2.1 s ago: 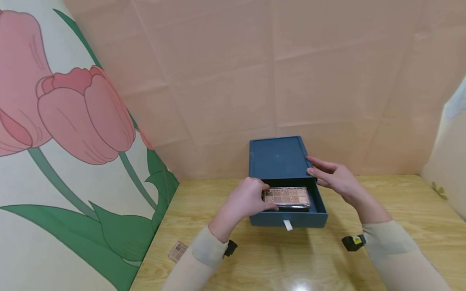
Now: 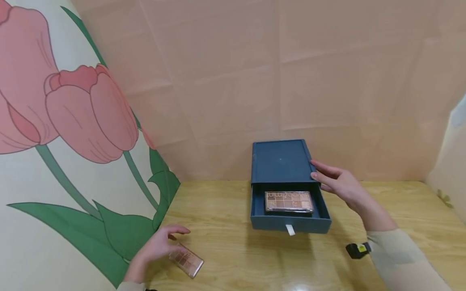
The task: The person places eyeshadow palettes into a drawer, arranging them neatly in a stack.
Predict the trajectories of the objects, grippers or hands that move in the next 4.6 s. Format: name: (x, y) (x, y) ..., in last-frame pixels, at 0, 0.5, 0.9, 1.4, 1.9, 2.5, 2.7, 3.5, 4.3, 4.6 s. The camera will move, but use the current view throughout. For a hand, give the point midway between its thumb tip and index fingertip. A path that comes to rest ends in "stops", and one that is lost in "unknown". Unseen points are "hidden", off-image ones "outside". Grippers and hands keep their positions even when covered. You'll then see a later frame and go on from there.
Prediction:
eyeshadow palette with clear lid: (186, 260) (186, 260) (186, 260) (187, 258) (187, 258) (190, 254) (192, 253) (207, 222) (261, 193) (281, 182)
left hand: (197, 241) (192, 250) (192, 255) (190, 255) (190, 257) (194, 258) (195, 256) (209, 227) (260, 200) (279, 189)

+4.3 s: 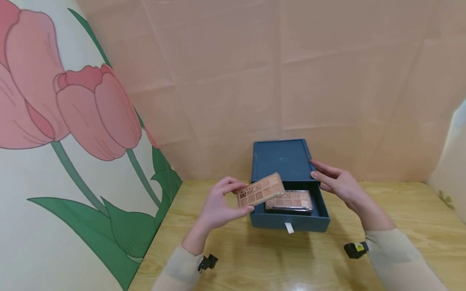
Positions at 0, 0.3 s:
eyeshadow palette with clear lid: (261, 191) (280, 180)
left hand: (259, 198) (279, 187)

